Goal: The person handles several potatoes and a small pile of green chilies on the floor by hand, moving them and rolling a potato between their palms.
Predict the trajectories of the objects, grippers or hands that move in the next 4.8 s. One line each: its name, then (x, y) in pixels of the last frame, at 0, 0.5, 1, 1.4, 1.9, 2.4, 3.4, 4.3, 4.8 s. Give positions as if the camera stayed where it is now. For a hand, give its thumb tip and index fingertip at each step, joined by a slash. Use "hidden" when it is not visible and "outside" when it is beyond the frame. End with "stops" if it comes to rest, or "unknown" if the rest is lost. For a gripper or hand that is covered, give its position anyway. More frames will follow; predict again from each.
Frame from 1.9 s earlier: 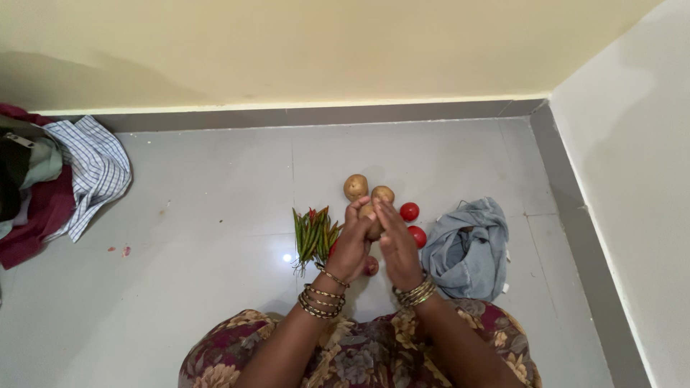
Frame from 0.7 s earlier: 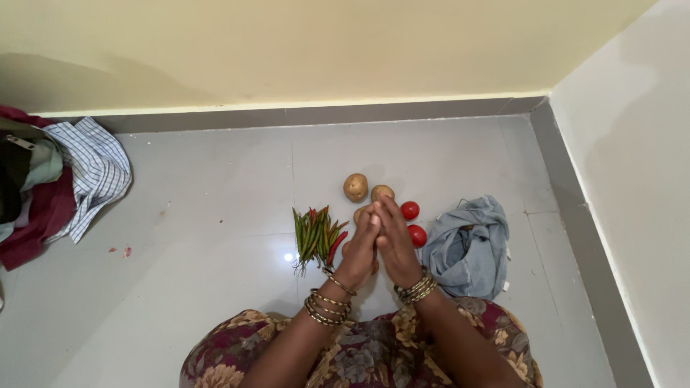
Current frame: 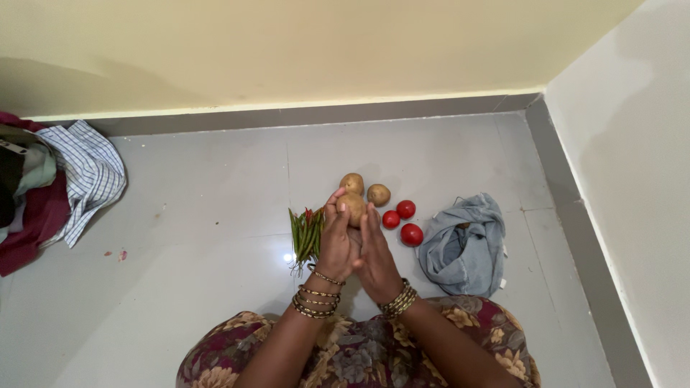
small round potato: (351, 208) (393, 234) (359, 209) (392, 234) (371, 214) (382, 225) (394, 235) (387, 227) (362, 209)
left hand: (340, 203)/(347, 189) (394, 235)/(399, 215) (342, 202)/(359, 190) (373, 219)/(388, 216) (361, 210)/(367, 201) (380, 220)/(386, 210) (390, 232)/(399, 225) (378, 222)/(391, 210) (340, 210)/(361, 198)
right hand: (359, 260)/(365, 212) (412, 219)/(387, 195) (352, 271)/(354, 220) (419, 212)/(386, 198) (374, 249)/(380, 202) (389, 240)/(394, 193) (418, 219)/(385, 206) (394, 234)/(390, 190) (357, 259)/(358, 212)

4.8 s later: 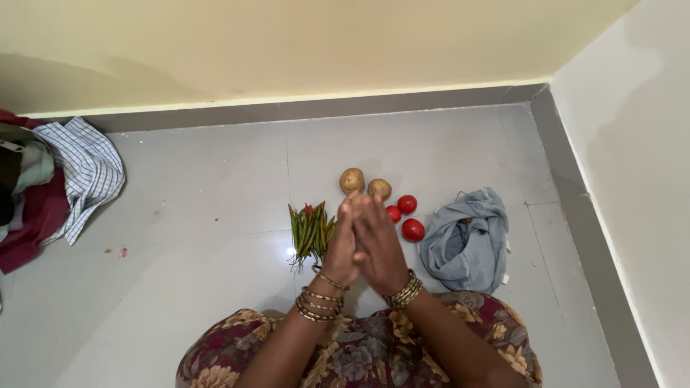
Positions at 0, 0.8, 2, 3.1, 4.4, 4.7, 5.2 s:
small round potato: (361, 204) (376, 224) (365, 221) stops
gray-blue cloth bag: (465, 241) (465, 241) (465, 241) (465, 241) (454, 224) (457, 230) (464, 226)
left hand: (339, 205)/(360, 193) (369, 213)/(376, 211) (355, 232)/(357, 209) (340, 234)/(336, 223) stops
right hand: (357, 254)/(357, 207) (381, 229)/(373, 210) (357, 226)/(364, 197) (360, 235)/(356, 221) (464, 223)/(474, 219) (467, 215)/(466, 215) (429, 232)/(449, 211)

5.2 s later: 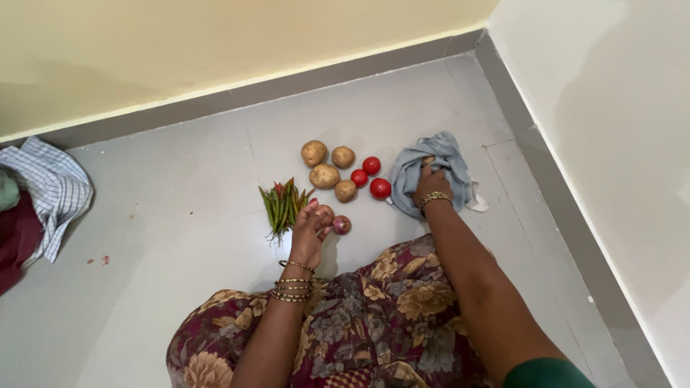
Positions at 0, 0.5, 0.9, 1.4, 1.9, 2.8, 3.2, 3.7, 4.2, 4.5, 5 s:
oval potato: hidden hidden hidden hidden (352, 197) (362, 198) (323, 185) hidden hidden hidden (357, 192)
left hand: (320, 213)/(317, 204) (309, 206)/(308, 196) (312, 204)/(312, 193) (341, 191)/(342, 184) (335, 183)/(347, 171) (358, 190)/(358, 173) (317, 179)/(312, 167) (344, 189)/(355, 172) (320, 181)/(344, 166) (309, 181)/(336, 166) (357, 192)/(350, 171)
right hand: (411, 196)/(427, 173) (419, 206)/(425, 175) (420, 197)/(434, 172) (441, 184)/(442, 167) (343, 203)/(337, 174) (367, 176)/(348, 164) (335, 224)/(332, 183) (351, 186)/(345, 162) (338, 193)/(327, 174) (334, 201)/(319, 183) (362, 175)/(349, 161)

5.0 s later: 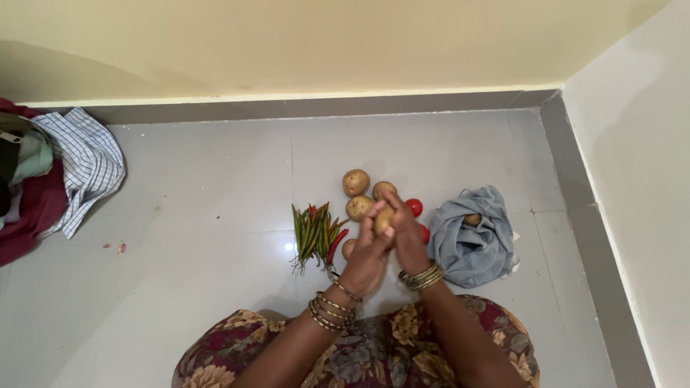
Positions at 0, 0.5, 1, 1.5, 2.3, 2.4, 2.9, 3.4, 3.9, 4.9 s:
oval potato: (385, 223) (359, 204) (403, 246) (386, 231) (357, 207) (368, 210) (395, 239) (390, 230) (395, 252) (380, 223)
left hand: (391, 228)/(385, 202) (365, 210)/(354, 184) (411, 253)/(409, 224) (374, 228)/(387, 208) (340, 204)/(351, 188) (354, 211)/(367, 196) (382, 226)/(394, 216) (383, 224)/(392, 208) (390, 231)/(399, 225) (376, 218)/(383, 203)
right hand: (399, 211)/(386, 191) (369, 244)/(378, 205) (428, 204)/(414, 183) (376, 230)/(370, 209) (356, 260)/(356, 223) (364, 247)/(365, 211) (411, 221)/(391, 211) (401, 227)/(390, 207) (406, 222)/(385, 210) (388, 233)/(388, 204)

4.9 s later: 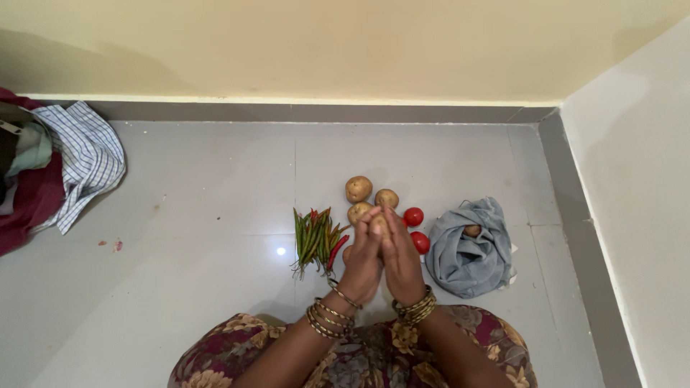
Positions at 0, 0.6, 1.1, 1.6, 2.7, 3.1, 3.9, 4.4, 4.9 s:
oval potato: (378, 227) (389, 230) (380, 231) hidden (410, 260) (378, 230) (411, 263) (351, 219) (425, 273)
left hand: (375, 223)/(382, 208) (398, 238)/(390, 211) (379, 229)/(386, 211) (383, 245)/(397, 222) (413, 267)/(412, 236) (384, 232)/(382, 211) (421, 273)/(415, 243) (339, 207)/(349, 192) (430, 285)/(431, 252)
right hand: (387, 238)/(387, 210) (403, 234)/(383, 231) (390, 238)/(389, 207) (388, 244)/(391, 213) (429, 222)/(407, 201) (389, 242)/(379, 213) (420, 218)/(397, 209) (357, 267)/(365, 226) (435, 220)/(413, 204)

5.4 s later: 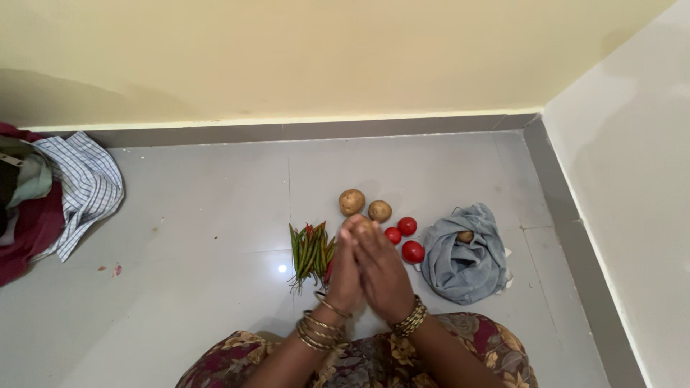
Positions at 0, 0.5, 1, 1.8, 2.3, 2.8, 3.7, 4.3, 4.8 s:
oval potato: (359, 227) (403, 264) (362, 232) (369, 239) (402, 270) (372, 234) (355, 229) (416, 279) (370, 241)
left hand: (341, 230)/(364, 218) (415, 275)/(405, 242) (369, 235)/(363, 214) (352, 235)/(368, 220) (412, 276)/(407, 250) (354, 234)/(379, 221) (358, 232)/(352, 211) (417, 288)/(417, 261) (362, 241)/(370, 222)
right hand: (359, 258)/(352, 234) (414, 228)/(388, 213) (381, 253)/(371, 229) (364, 258)/(361, 230) (414, 224)/(388, 215) (366, 257)/(362, 229) (367, 264)/(372, 228) (434, 229)/(399, 213) (370, 259)/(378, 223)

